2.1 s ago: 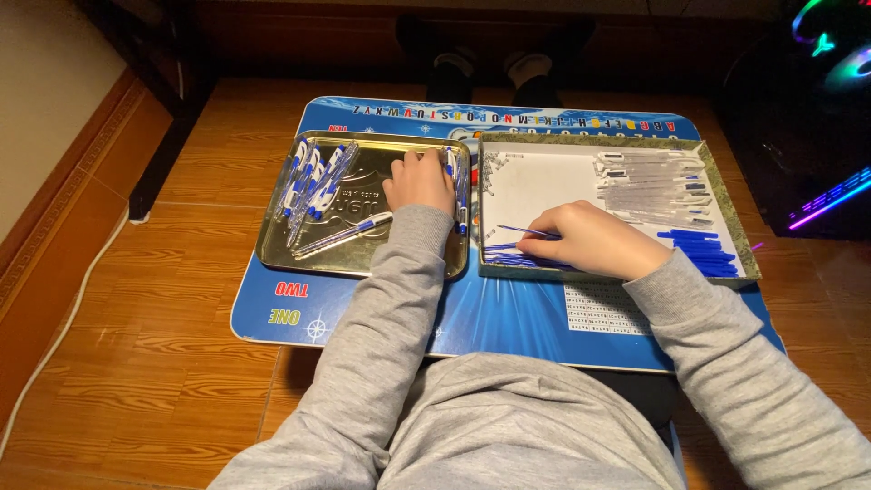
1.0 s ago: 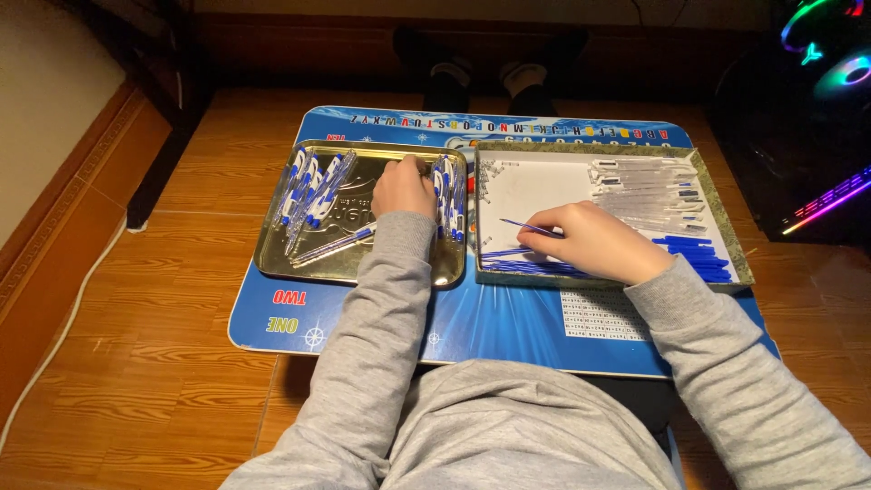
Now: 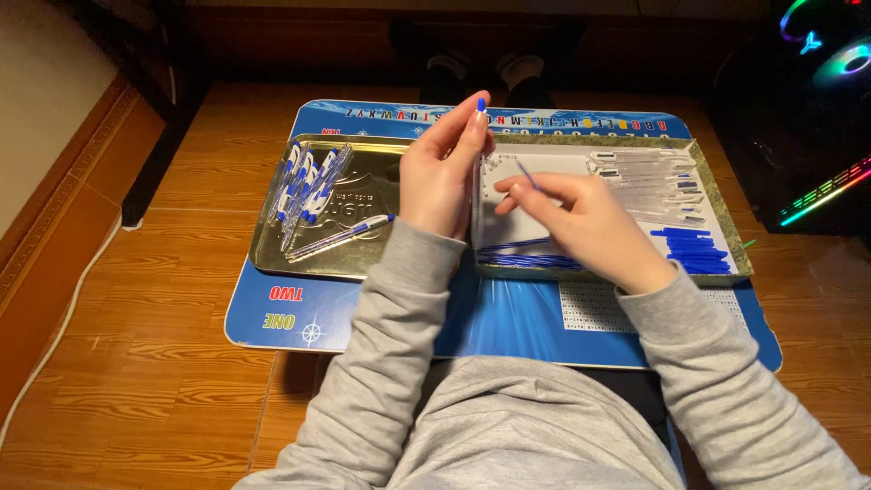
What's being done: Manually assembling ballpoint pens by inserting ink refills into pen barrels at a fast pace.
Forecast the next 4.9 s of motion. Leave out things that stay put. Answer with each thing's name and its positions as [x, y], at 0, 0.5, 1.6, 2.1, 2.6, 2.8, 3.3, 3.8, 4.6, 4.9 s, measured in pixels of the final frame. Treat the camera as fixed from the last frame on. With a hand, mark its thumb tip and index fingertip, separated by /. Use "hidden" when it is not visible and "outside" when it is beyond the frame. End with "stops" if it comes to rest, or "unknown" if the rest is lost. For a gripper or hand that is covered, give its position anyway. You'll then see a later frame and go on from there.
thin blue ink refill: [531, 181] [534, 195] [573, 182] [599, 163] [662, 112] [625, 153] [744, 115] [704, 228] [683, 208] [644, 211]
clear pen barrel with white clip: [479, 147] [479, 161] [520, 178] [532, 183] [529, 196] [542, 193] [556, 231] [511, 227] [548, 230] [555, 206]
blue pen plunger: [482, 105] [447, 118] [476, 143] [498, 137] [526, 136] [558, 142] [640, 157] [687, 239] hidden hidden
left hand: [480, 118]/[480, 99] [462, 124]/[460, 115] [510, 159]/[498, 154] [532, 165]/[521, 152] [548, 171]/[540, 160] [566, 188]/[557, 169] [561, 204]/[589, 215] [517, 191]/[550, 196] [519, 203]/[523, 169] [507, 188]/[513, 173]
right hand: [521, 189]/[501, 191] [516, 211]/[510, 216] [543, 172]/[526, 175] [568, 156]/[544, 159] [620, 128]/[588, 113] [581, 150]/[556, 150] [683, 116]/[663, 130] [688, 240]/[697, 233] [652, 228]/[648, 223] [604, 236]/[575, 201]

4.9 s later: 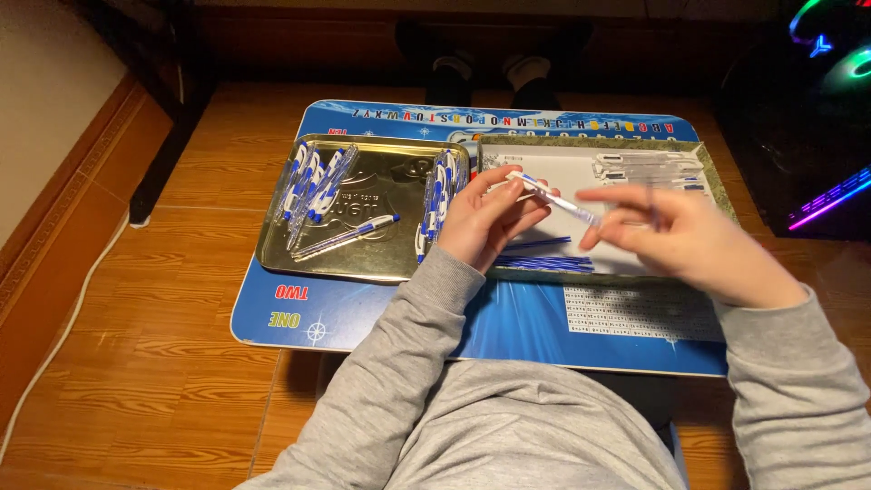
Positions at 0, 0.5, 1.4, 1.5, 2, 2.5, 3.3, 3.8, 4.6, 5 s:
thin blue ink refill: [652, 208] [725, 108] [571, 220] [585, 207] [704, 132] [690, 160] [699, 168] [640, 90] [523, 159] [513, 154]
clear pen barrel with white clip: [561, 203] [633, 121] [609, 233] [607, 242] [660, 165] [675, 177] [683, 187] stops
thin blue ink refill: hidden [561, 164] [529, 120] [529, 119] [527, 116] [527, 116] [527, 118] [539, 135] [539, 125] [541, 124]
left hand: [512, 184]/[518, 169] [522, 190]/[532, 182] [492, 170]/[507, 165] stops
right hand: [610, 233]/[581, 198] [645, 121]/[631, 107] [560, 239]/[549, 217] [572, 227]/[556, 202] [652, 155]/[653, 150] [680, 179]/[686, 173] [694, 185]/[697, 165] [582, 98]/[562, 93] [506, 180]/[511, 187] [502, 179]/[503, 186]

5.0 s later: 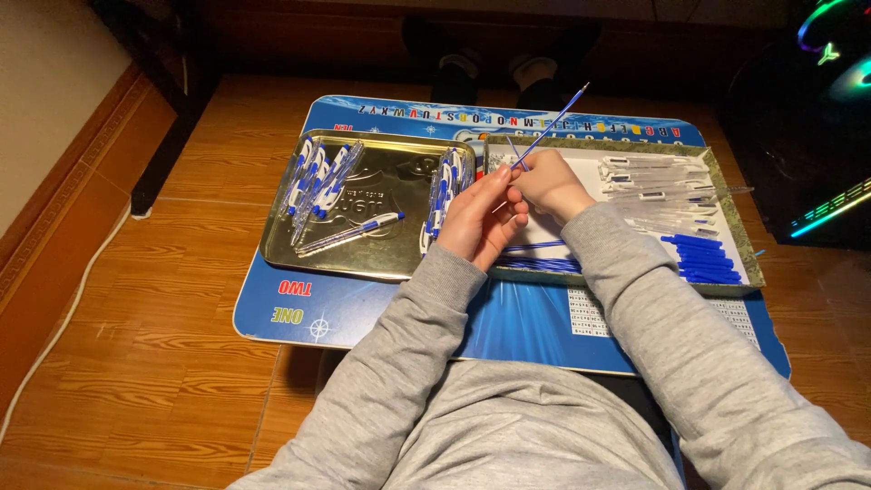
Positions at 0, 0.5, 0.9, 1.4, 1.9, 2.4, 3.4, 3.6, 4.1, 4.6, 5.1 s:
thin blue ink refill: [519, 155] [513, 155] [514, 155] [531, 130] [596, 87] [550, 226] [548, 233] [547, 233] [546, 230] [570, 189] [622, 186]
thin blue ink refill: [550, 127] [547, 127] [544, 124] [521, 116] [554, 90] [545, 251] [537, 255] hidden hidden hidden hidden
clear pen barrel with white clip: hidden hidden hidden hidden hidden hidden hidden hidden hidden [444, 167] [532, 171]
left hand: [502, 172]/[516, 170] [500, 173]/[514, 172] [497, 170]/[512, 170] [483, 163]/[500, 166] [487, 166]/[503, 157] [476, 166]/[498, 165] [441, 172]/[431, 154] [443, 188]/[427, 168] [443, 195]/[433, 182] [444, 173]/[437, 146] [528, 155]/[516, 141]
right hand: [507, 180]/[508, 187] [506, 177]/[504, 180] [506, 177]/[502, 182] [517, 143]/[514, 168] [547, 111]/[536, 107] [552, 250]/[553, 246] [545, 250]/[543, 250] [546, 251]/[544, 252] [546, 246]/[545, 247] [563, 203]/[555, 206] [584, 169]/[558, 162]

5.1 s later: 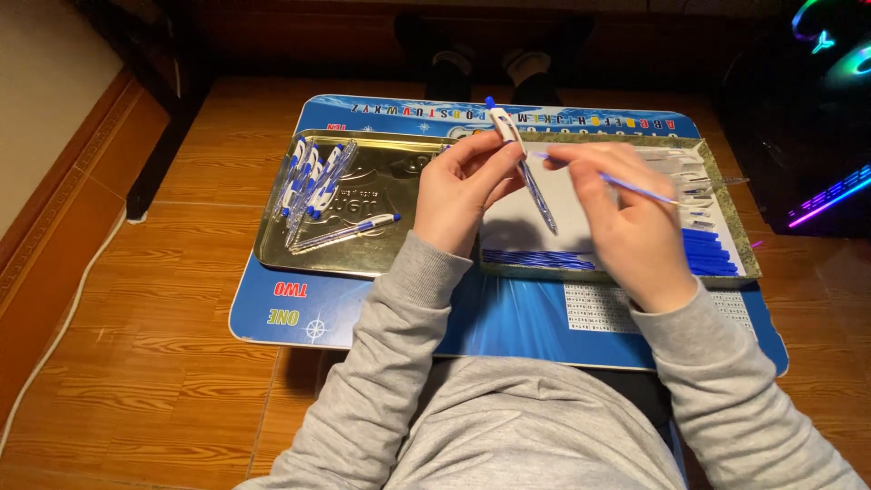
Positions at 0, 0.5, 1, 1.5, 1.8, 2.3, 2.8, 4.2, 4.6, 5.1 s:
thin blue ink refill: [612, 180] [604, 190] [610, 151] [657, 125] [666, 133] [713, 203] [708, 227] hidden [703, 116] [699, 150]
clear pen barrel with white clip: [523, 166] [529, 174] [545, 183] [538, 191] [548, 196] [497, 150] [484, 162] [716, 31] [675, 164] [691, 196]
blue pen plunger: [490, 102] [492, 117] [521, 132] [570, 131] [591, 146] [696, 224] [694, 241] hidden hidden hidden
thin blue ink refill: hidden hidden hidden hidden hidden hidden hidden [568, 117] [548, 94] [531, 80]
left hand: [518, 150]/[507, 135] [525, 154]/[512, 145] [554, 177]/[542, 169] [550, 192]/[546, 180] [555, 205]/[557, 197] [504, 130]/[516, 124] [480, 123]/[474, 87] [517, 155]/[528, 155] [498, 135]/[519, 145] [487, 130]/[507, 136]
right hand: [573, 162]/[547, 156] [558, 167]/[534, 157] [594, 146]/[563, 150] [601, 155]/[574, 131] [605, 147]/[590, 147] [693, 218]/[690, 201] [705, 253]/[706, 245] outside [665, 136]/[662, 113] [686, 180]/[694, 164]

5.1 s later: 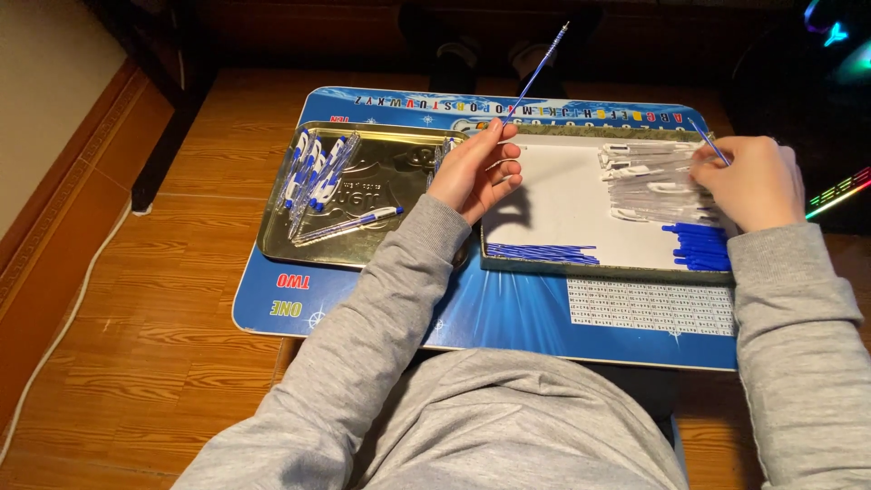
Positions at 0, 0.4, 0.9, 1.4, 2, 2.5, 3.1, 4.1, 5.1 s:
thin blue ink refill: [710, 143] [714, 153] [642, 71] [555, 141] [521, 140] [517, 139] [578, 90] [541, 224] [575, 194]
clear pen barrel with white clip: [701, 191] [711, 192] [720, 192] stops
thin blue ink refill: [538, 71] [540, 76] [564, 106] [533, 85] [533, 89] [535, 91] [543, 97] [535, 244] hidden
left hand: [493, 122]/[513, 128] [496, 123]/[516, 130] [516, 140]/[526, 144] [496, 126]/[506, 135] [496, 127]/[508, 138] [495, 128]/[507, 139] [516, 144]/[519, 145] [484, 198]/[493, 189] [429, 192]/[430, 167]
right hand: [696, 173]/[704, 158] [707, 180]/[712, 169] [615, 92]/[589, 80] [543, 150]/[540, 165] [521, 167]/[518, 174] [509, 166]/[507, 166] [538, 107]/[534, 109] [543, 246]/[538, 243] [560, 205]/[555, 208]

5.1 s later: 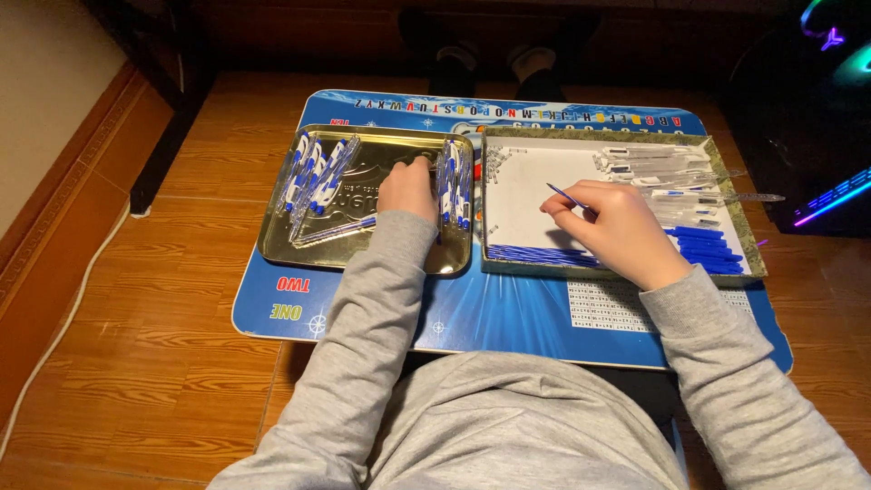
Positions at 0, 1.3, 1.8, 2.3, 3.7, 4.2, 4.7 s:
thin blue ink refill: [570, 199] [598, 138] [604, 179] [613, 178] [640, 145] [761, 145] [764, 241]
clear pen barrel with white clip: hidden [546, 176] [521, 167] [537, 172] [559, 193] [573, 208] [525, 192]
blue pen plunger: hidden [582, 114] [507, 97] [523, 98] [610, 135] [659, 154] [704, 242]
left hand: [425, 196]/[426, 171] [542, 175]/[555, 169] [520, 159]/[524, 154] [536, 164]/[533, 145] [564, 199]/[566, 176] [562, 210]/[578, 196] [523, 189]/[534, 170]
right hand: [556, 209]/[550, 213] [563, 163]/[557, 181] [556, 155]/[535, 155] [568, 152]/[545, 146] [596, 147]/[577, 135] [709, 133]/[675, 126] [733, 242]/[742, 221]

